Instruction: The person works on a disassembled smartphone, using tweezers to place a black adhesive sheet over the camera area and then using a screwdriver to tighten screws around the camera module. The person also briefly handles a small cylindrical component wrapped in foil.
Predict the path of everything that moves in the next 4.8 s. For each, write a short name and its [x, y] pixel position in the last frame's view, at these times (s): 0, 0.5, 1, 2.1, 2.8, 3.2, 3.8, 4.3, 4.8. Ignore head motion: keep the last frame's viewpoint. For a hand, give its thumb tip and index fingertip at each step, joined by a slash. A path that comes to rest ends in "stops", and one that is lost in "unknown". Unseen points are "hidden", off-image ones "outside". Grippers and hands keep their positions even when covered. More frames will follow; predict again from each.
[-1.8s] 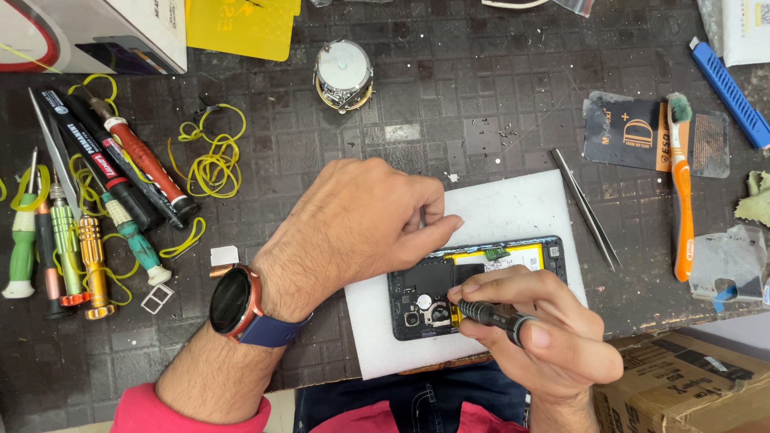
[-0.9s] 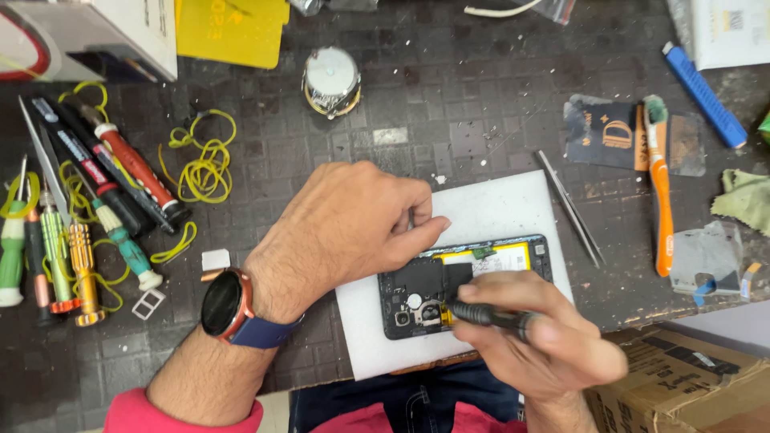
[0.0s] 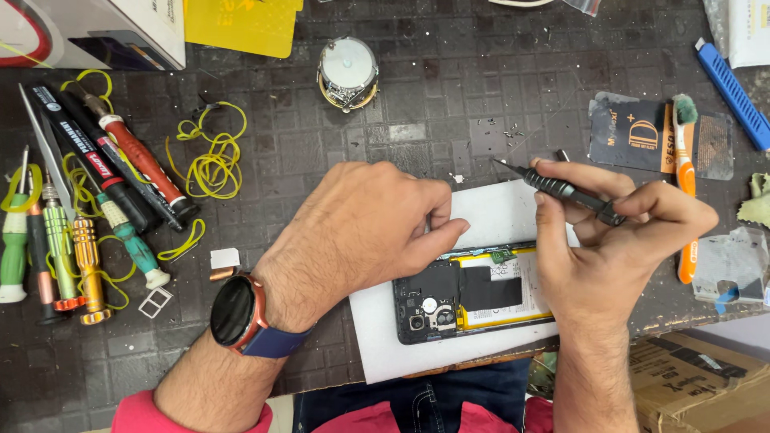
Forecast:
dark gray metal precision screwdriver: [563, 191] [607, 228] [527, 231] [533, 232] [534, 231] [536, 230] [536, 261] [497, 280] [485, 272]
right hand: [556, 189]/[620, 201] [581, 234]/[686, 206] [512, 242]/[588, 194] [515, 243]/[593, 195] [515, 241]/[593, 195] [515, 242]/[596, 193] [505, 265]/[586, 235] [502, 300]/[529, 276] [503, 298]/[505, 263]

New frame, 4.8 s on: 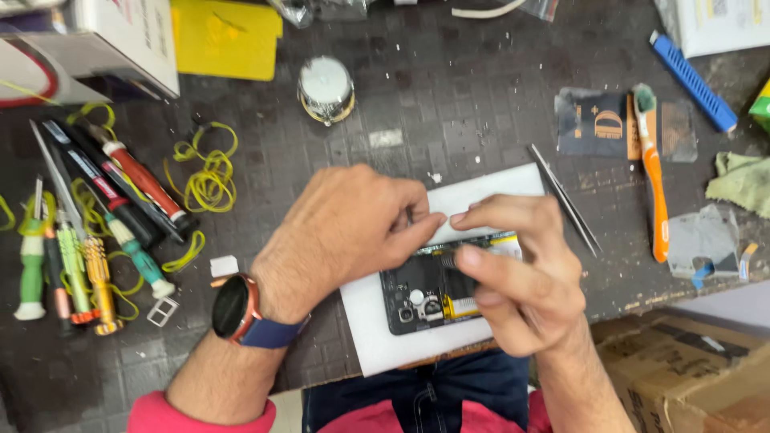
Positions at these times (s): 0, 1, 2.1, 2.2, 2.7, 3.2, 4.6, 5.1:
dark gray metal precision screwdriver: [455, 259] [453, 269] [459, 277] [457, 275] [452, 280] [458, 274] [458, 266] [463, 265]
right hand: [474, 282]/[471, 248] [478, 288]/[471, 255] [459, 284]/[476, 274] [460, 279]/[478, 271] [439, 293]/[455, 280] [450, 296]/[469, 285] [451, 294]/[479, 263] [441, 287]/[484, 259]

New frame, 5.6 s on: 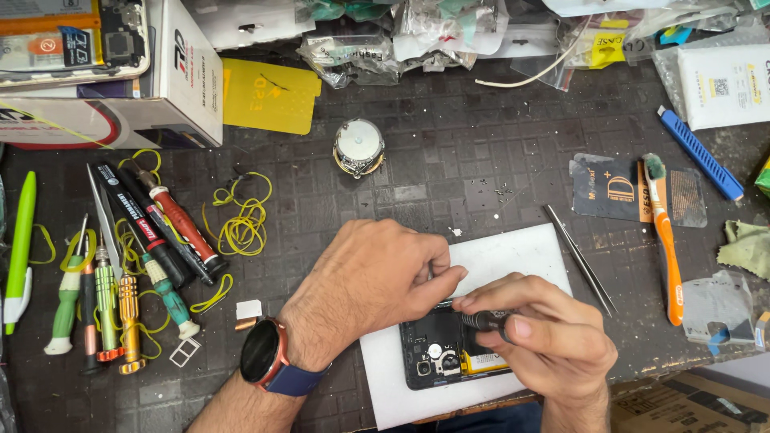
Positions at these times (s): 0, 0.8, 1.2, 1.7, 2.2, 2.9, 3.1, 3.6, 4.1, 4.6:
dark gray metal precision screwdriver: [488, 321] [483, 316] [471, 327] [472, 328] [508, 329] [572, 244] [568, 242] [567, 241] [576, 262] [543, 286]
left hand: [458, 275]/[430, 278] [457, 269]/[429, 271] [462, 286]/[433, 289] [470, 293]/[442, 295] [467, 290]/[441, 292] [468, 284]/[436, 286] [468, 283]/[436, 284] [466, 283]/[436, 282] [464, 280]/[438, 278] [461, 286]/[436, 284]
right hand: [476, 337]/[513, 318] [479, 321]/[507, 313] [484, 340]/[483, 324] [495, 318]/[475, 311] [491, 337]/[554, 313] [579, 252]/[629, 263] [575, 249]/[624, 257] [575, 247]/[620, 254] [602, 264]/[653, 239] [538, 291]/[572, 229]

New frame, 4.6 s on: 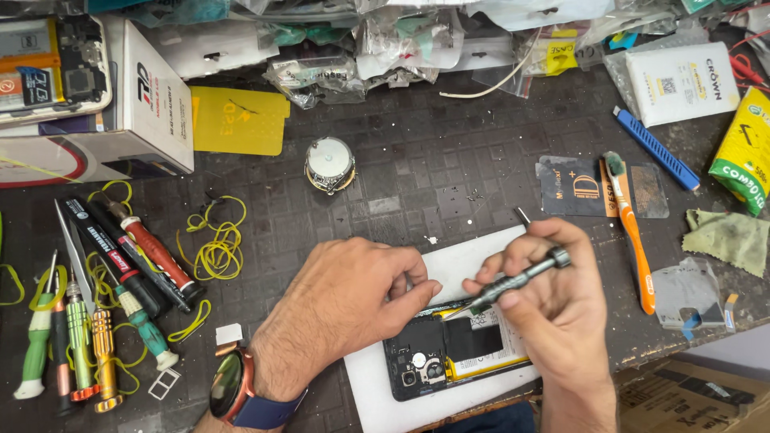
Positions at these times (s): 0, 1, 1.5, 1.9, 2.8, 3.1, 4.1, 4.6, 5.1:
dark gray metal precision screwdriver: [510, 284] [475, 307] [468, 310] [467, 309] [472, 310] [476, 310] [474, 339] [441, 370] [443, 374]
left hand: [432, 291]/[409, 291] [422, 267]/[403, 265] stops
right hand: [506, 290]/[532, 227] [462, 323]/[496, 277] [455, 330]/[486, 281] [453, 327]/[486, 282] [454, 331]/[487, 283] [453, 328]/[494, 281] [437, 350]/[504, 316] [459, 375]/[454, 388] [483, 379]/[469, 390]

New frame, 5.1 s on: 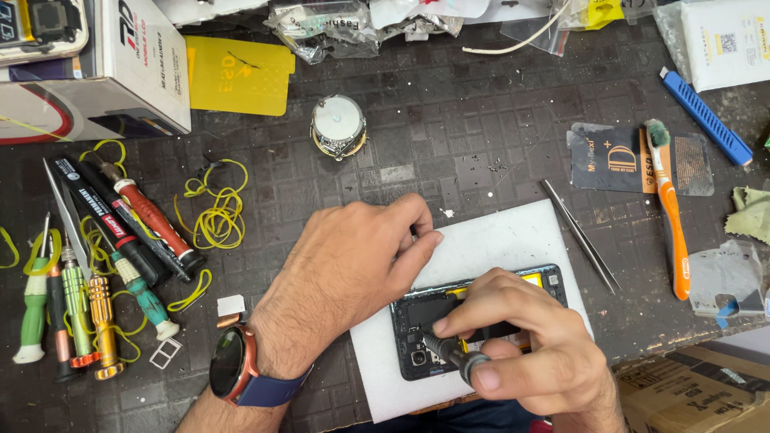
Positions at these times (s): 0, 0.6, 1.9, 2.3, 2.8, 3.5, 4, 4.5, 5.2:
dark gray metal precision screwdriver: [454, 354] [456, 352] [452, 344] [454, 349] [447, 339] [447, 350] [450, 353] [444, 355] [456, 345]
right hand: [497, 361]/[482, 373] [484, 352]/[482, 376] [482, 348]/[477, 354] [482, 359]/[479, 362] [447, 351]/[455, 339] [456, 336]/[455, 363] [449, 347]/[456, 359] [443, 375]/[441, 344] [458, 345]/[491, 344]

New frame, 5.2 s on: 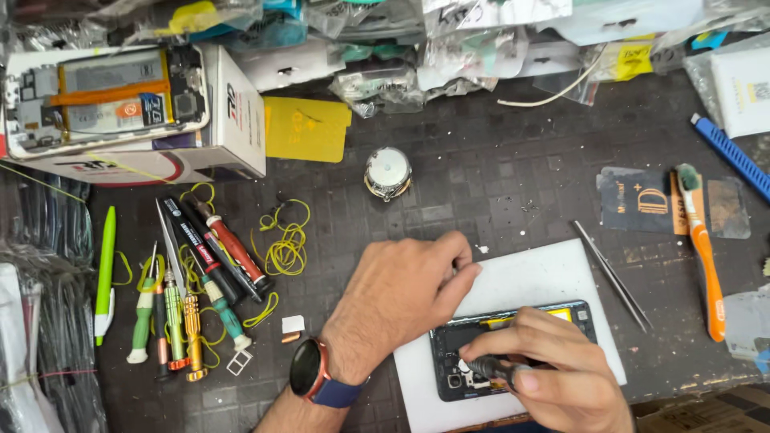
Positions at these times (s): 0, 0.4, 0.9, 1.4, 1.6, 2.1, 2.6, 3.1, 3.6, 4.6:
dark gray metal precision screwdriver: [493, 368] [496, 369] [482, 368] [479, 372] [480, 373] [477, 369] [481, 366] [491, 362] [493, 359] [566, 252]
right hand: [494, 370]/[526, 368] [479, 377]/[531, 366] [477, 365]/[499, 381] [469, 388]/[493, 384] [483, 374]/[497, 384] [480, 359]/[486, 376] [462, 378]/[497, 374] [476, 369]/[507, 362] [472, 378]/[519, 359] [580, 267]/[607, 283]

